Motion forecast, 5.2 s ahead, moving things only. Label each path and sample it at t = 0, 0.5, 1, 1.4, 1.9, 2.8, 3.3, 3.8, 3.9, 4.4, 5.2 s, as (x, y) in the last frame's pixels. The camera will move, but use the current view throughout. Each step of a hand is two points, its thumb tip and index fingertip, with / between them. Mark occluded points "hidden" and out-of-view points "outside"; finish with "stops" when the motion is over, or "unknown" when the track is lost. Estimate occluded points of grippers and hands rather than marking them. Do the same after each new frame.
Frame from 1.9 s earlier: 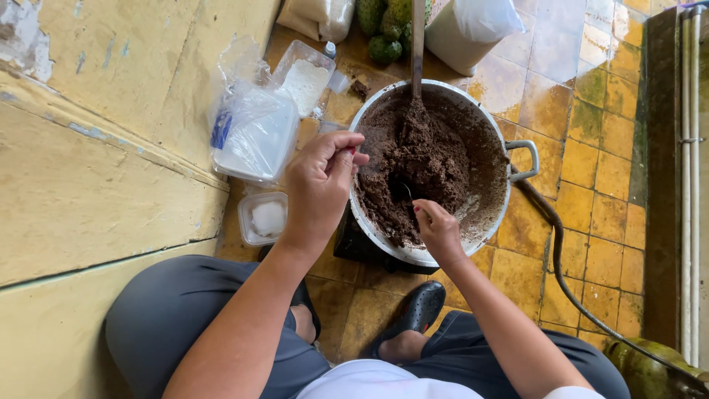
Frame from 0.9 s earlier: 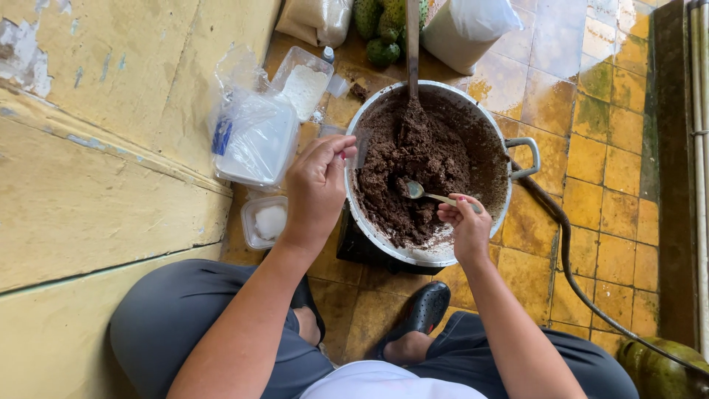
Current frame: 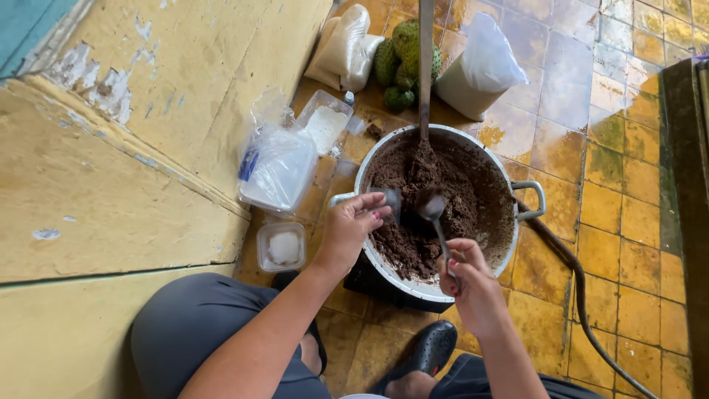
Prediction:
small metal spoon: (441, 236) (423, 230) (416, 236) (413, 236) (418, 235) (427, 240) (431, 242) (458, 224) (461, 227) (466, 268) (508, 262)
small clear plastic wrapper for brown paste: (385, 206) (401, 214) (395, 215) (393, 215) (388, 213) (390, 216) (391, 219) (394, 218) (391, 216) (395, 217) (416, 264)
left hand: (380, 213)/(385, 195) (392, 227)/(393, 201) (388, 231)/(388, 202) (385, 229)/(384, 202) (382, 225)/(381, 200) (382, 231)/(383, 204) (382, 232)/(387, 205) (380, 232)/(386, 200) (378, 231)/(382, 197) (380, 229)/(381, 194) (402, 258)/(409, 254)
right hand: (449, 265)/(449, 251) (438, 264)/(433, 254) (428, 266)/(425, 258) (424, 267)/(421, 259) (429, 265)/(426, 258) (442, 262)/(440, 256) (447, 263)/(444, 256) (469, 256)/(469, 243) (472, 262)/(472, 248) (476, 292)/(479, 287) (424, 277)/(425, 264)

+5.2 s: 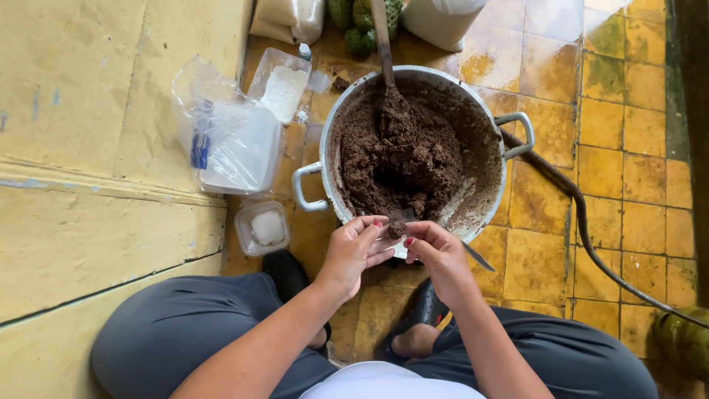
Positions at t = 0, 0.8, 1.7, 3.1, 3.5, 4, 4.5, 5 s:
small clear plastic wrapper for brown paste: (397, 228) (391, 231) (395, 226) (407, 236) (417, 258) (418, 259) (409, 241) (412, 243)
left hand: (380, 225)/(387, 220) (379, 226)/(383, 223) (379, 231)/(386, 217) (404, 235)/(404, 226) (414, 261)/(416, 256) (416, 268)/(422, 246) (407, 249)/(410, 229) (409, 248)/(411, 232)
right hand: (407, 240)/(406, 227) (413, 238)/(394, 219) (415, 240)/(397, 216) (422, 243)/(419, 238) (432, 254)/(426, 255) (438, 259)/(436, 249) (417, 257)/(422, 252) (418, 255)/(423, 255)

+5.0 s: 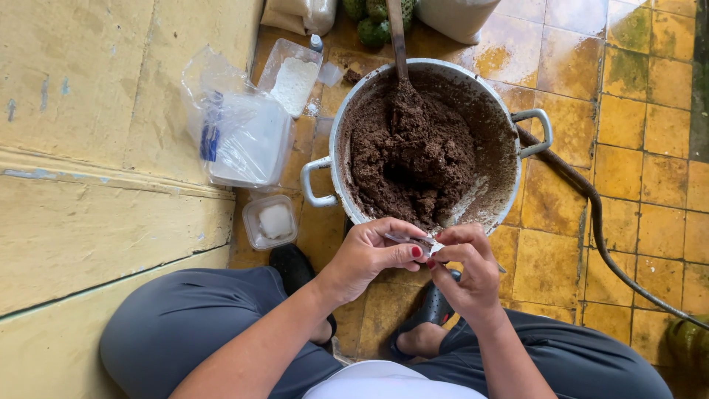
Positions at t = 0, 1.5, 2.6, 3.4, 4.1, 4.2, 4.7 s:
small clear plastic wrapper for brown paste: (423, 245) (431, 265) (431, 269) (432, 254) (423, 250) (422, 251) (423, 263)
left hand: (421, 251)/(422, 234) (423, 264)/(430, 253) (427, 271)/(439, 254) (425, 262)/(437, 240) (414, 240)/(424, 224) (415, 243)/(423, 230) (418, 242)/(420, 243)
right hand: (430, 258)/(435, 258) (443, 267)/(430, 229) (452, 270)/(419, 233) (445, 258)/(448, 242) (435, 244)/(433, 240) (434, 246)/(432, 244) (434, 250)/(430, 248)

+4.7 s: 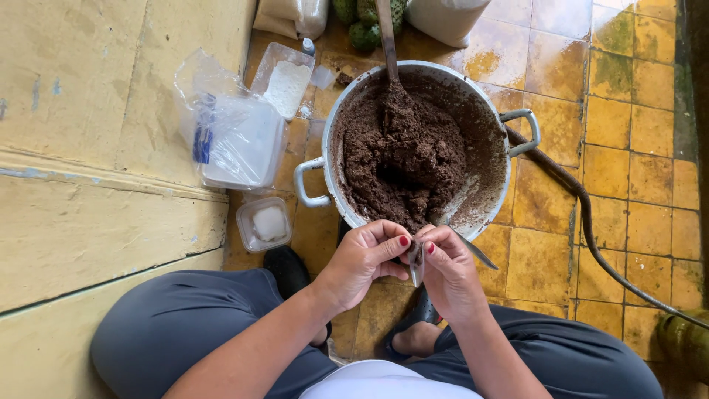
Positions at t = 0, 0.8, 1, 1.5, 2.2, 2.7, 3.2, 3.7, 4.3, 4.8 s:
small clear plastic wrapper for brown paste: (415, 258) (415, 260) (414, 256) (411, 241) (411, 240) (411, 240) (415, 243) (420, 250) stops
left hand: (411, 237)/(412, 239) (410, 239)/(413, 241) (408, 236)/(412, 239) (404, 231)/(408, 225) (407, 233)/(410, 226) (402, 237)/(406, 232) (405, 241)/(408, 235) (411, 252)/(415, 244) (412, 256)/(415, 249) (406, 248)/(401, 229)

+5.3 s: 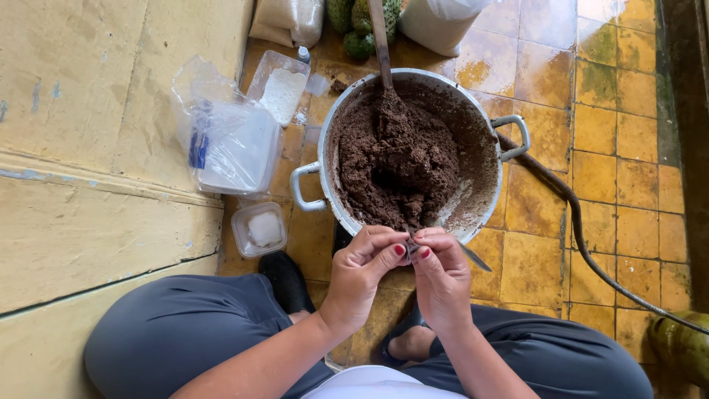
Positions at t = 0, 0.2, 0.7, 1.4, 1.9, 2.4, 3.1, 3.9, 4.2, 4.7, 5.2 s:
left hand: (401, 251)/(407, 239) (406, 255)/(407, 248) (407, 257)/(408, 248) (408, 256)/(406, 251) (401, 243)/(394, 233) (407, 256)/(409, 240) (407, 256)/(409, 250) (409, 257)/(411, 244) (409, 259)/(409, 250) stops

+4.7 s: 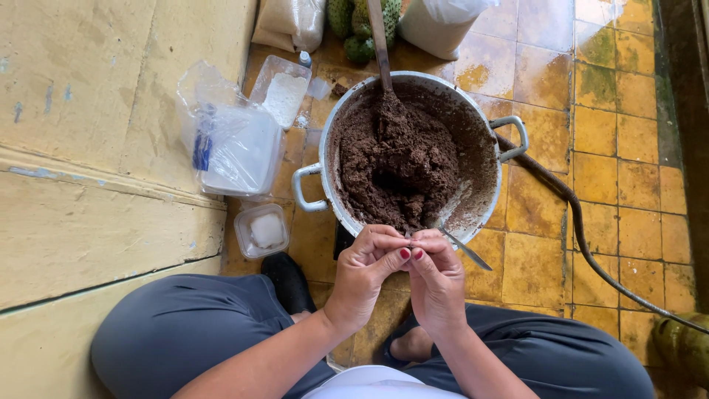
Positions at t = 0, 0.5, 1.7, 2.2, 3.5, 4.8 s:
small metal spoon: (463, 247) (463, 247) (463, 247) (463, 247) (446, 227) (414, 176)
small clear plastic wrapper for brown paste: (410, 248) (411, 248) outside (560, 363) hidden hidden
left hand: (406, 254)/(406, 247) (408, 256)/(409, 250) (388, 251)/(395, 237) (347, 217)/(352, 203) (399, 287)/(399, 286) (339, 220)/(308, 196)
right hand: (417, 253)/(416, 249) (416, 256)/(417, 252) outside (564, 368)/(571, 360) (474, 255)/(463, 242) (445, 197)/(432, 187)

